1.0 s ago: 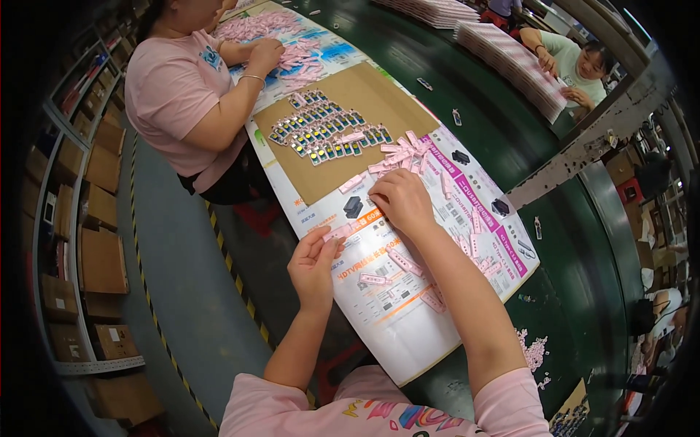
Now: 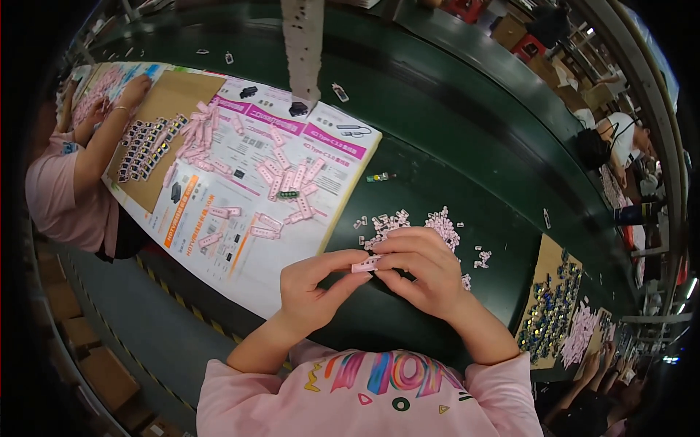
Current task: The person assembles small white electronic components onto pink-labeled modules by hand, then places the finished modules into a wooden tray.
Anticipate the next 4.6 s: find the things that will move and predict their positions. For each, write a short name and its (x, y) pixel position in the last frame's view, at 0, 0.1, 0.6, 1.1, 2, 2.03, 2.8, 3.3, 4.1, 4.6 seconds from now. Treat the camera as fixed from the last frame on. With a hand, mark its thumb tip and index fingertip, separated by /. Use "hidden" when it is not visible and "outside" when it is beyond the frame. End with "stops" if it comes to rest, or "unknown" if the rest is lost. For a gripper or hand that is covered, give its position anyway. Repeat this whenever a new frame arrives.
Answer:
pink plastic shell with holes: (366, 264) (378, 261) (382, 227) (396, 213) (416, 207) (416, 206) (382, 112) stops
small circuit board with yellow dot: (380, 177) (380, 177) (377, 179) (403, 211) (411, 216) (412, 215) (382, 112) stops
pink plastic shell: hidden hidden hidden hidden hidden hidden hidden (210, 174) (181, 174) (178, 177)
left hand: (361, 278)/(361, 256) (367, 276)/(367, 254) (361, 251)/(363, 229) (375, 242)/(378, 220) (386, 233)/(395, 220) (387, 232)/(396, 220) (389, 149)/(389, 143) (196, 181)/(199, 171) (181, 193)/(177, 193) (166, 191)/(163, 190)
right hand: (382, 270)/(380, 263) (389, 270)/(387, 262) (390, 178)/(388, 166) (417, 227)/(413, 213) (412, 233)/(409, 219) (412, 232)/(409, 216) (446, 197)/(444, 178) (405, 204)/(397, 196) (427, 217)/(421, 209) (429, 216)/(424, 208)

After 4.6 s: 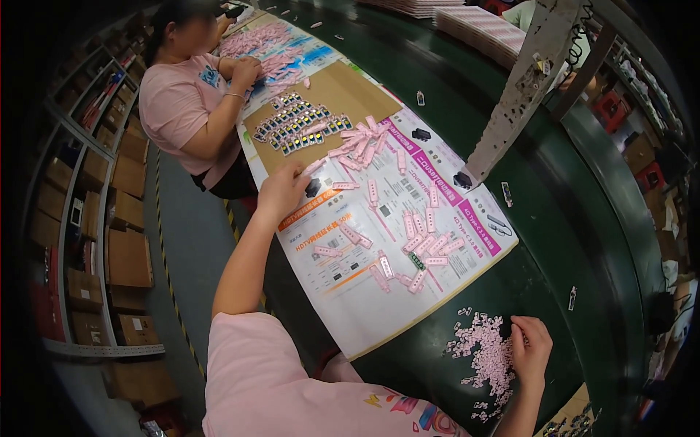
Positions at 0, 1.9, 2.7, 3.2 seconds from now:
pink plastic shell: (313, 167) (328, 72) stops
pink plastic shell: hidden (400, 142) (361, 108) (361, 108)
bunch of pink plastic shells: (362, 143) (362, 143) (369, 187) (368, 185)
left hand: (301, 177)/(297, 174) (393, 151)/(391, 148) (343, 190)/(356, 173) (345, 192)/(357, 175)
right hand: (514, 329)/(515, 321) (504, 331)/(504, 322) (408, 215)/(407, 199) (405, 201)/(402, 185)

